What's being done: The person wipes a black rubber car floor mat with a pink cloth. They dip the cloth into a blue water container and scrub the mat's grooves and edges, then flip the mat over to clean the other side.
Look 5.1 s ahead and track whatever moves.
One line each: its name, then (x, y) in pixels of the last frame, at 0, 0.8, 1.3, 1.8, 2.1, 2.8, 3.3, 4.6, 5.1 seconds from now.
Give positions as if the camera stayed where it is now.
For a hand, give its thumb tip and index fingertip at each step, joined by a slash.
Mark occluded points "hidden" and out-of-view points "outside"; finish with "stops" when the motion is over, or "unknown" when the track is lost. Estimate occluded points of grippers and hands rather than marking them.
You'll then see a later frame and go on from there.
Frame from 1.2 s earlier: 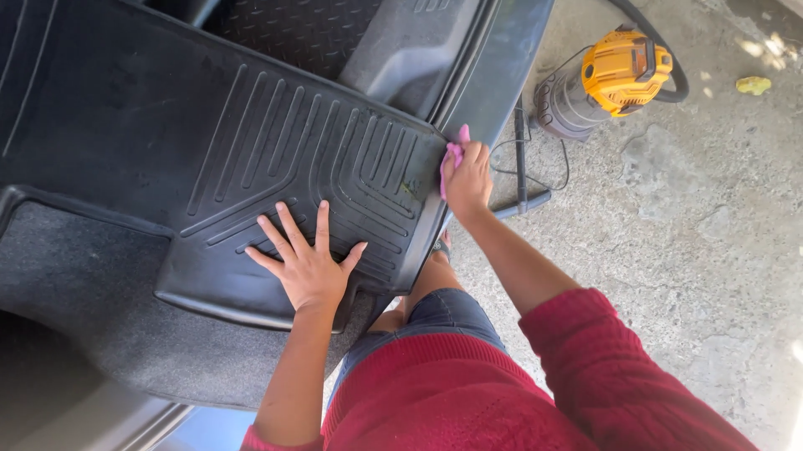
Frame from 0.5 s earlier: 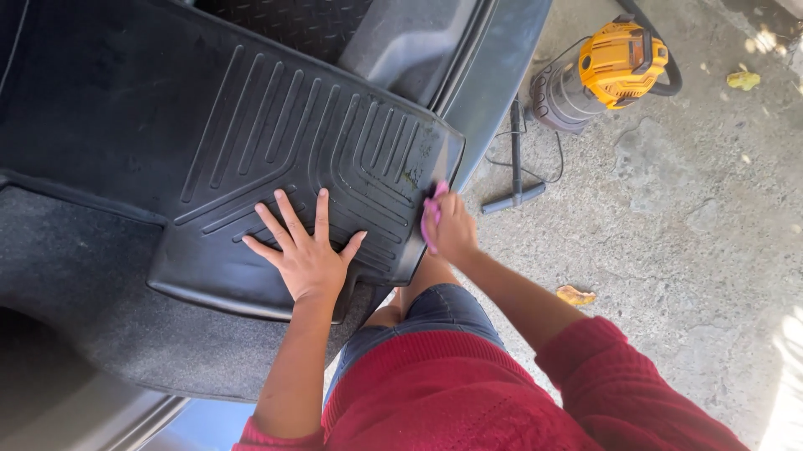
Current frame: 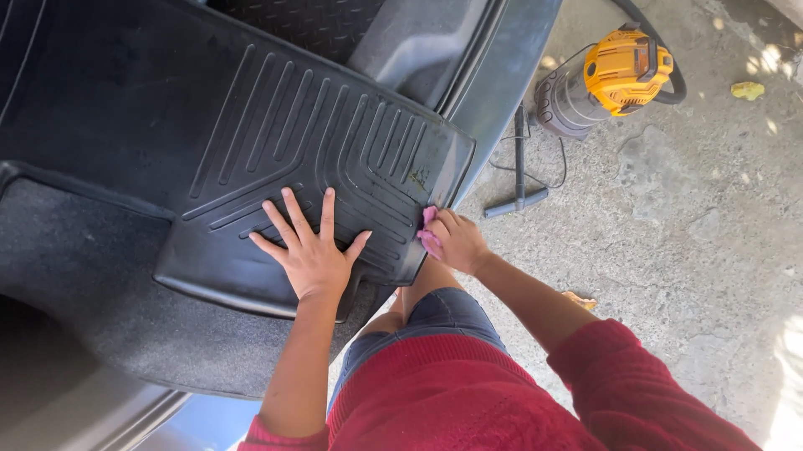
pink cloth: (429, 231) (364, 277) (381, 290) (394, 290) (427, 236) (276, 314) (293, 224) (179, 256) (257, 326)
left hand: (366, 233)/(328, 186) (312, 236)/(298, 203) (312, 232)/(299, 202) (306, 237)/(295, 206) (215, 254)/(202, 233) (189, 268)/(161, 246) (180, 266)/(158, 246) (133, 304)/(97, 285) (84, 304)/(100, 266)
right hand: (423, 235)/(429, 228) (363, 286)/(362, 273) (382, 302)/(394, 291) (396, 307)/(398, 293) (425, 239)/(427, 227) (275, 323)/(280, 313) (288, 231)/(293, 228) (181, 266)/(183, 256) (262, 334)/(269, 326)

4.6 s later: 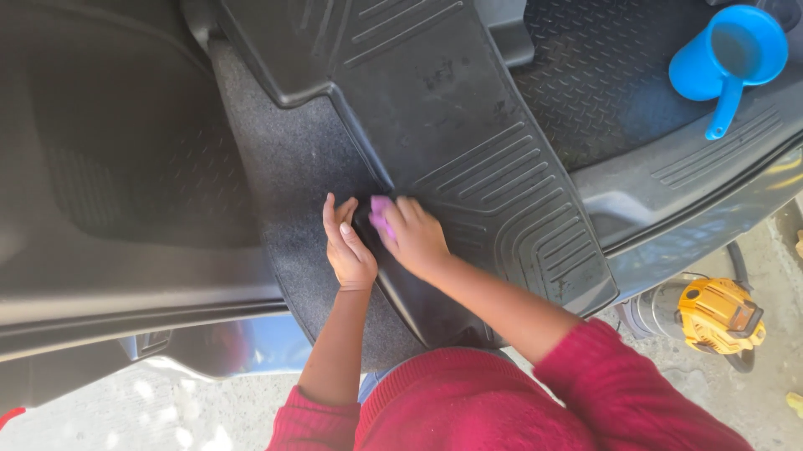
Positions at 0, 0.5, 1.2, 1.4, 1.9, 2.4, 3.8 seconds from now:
pink cloth: (383, 215) (392, 303) (361, 246) (384, 284) (375, 285) (391, 302) (514, 310)
left hand: (343, 227)/(329, 196) (324, 204)/(336, 184) (336, 214)/(343, 188) (341, 213)/(347, 190) (359, 225)/(359, 206) (367, 224)/(361, 205) (405, 202)/(355, 176)
right hand: (377, 223)/(386, 217) (393, 313)/(398, 310) (365, 263)/(368, 261) (386, 303)/(389, 300) (376, 290)/(380, 282) (389, 314)/(394, 309) (515, 307)/(521, 295)

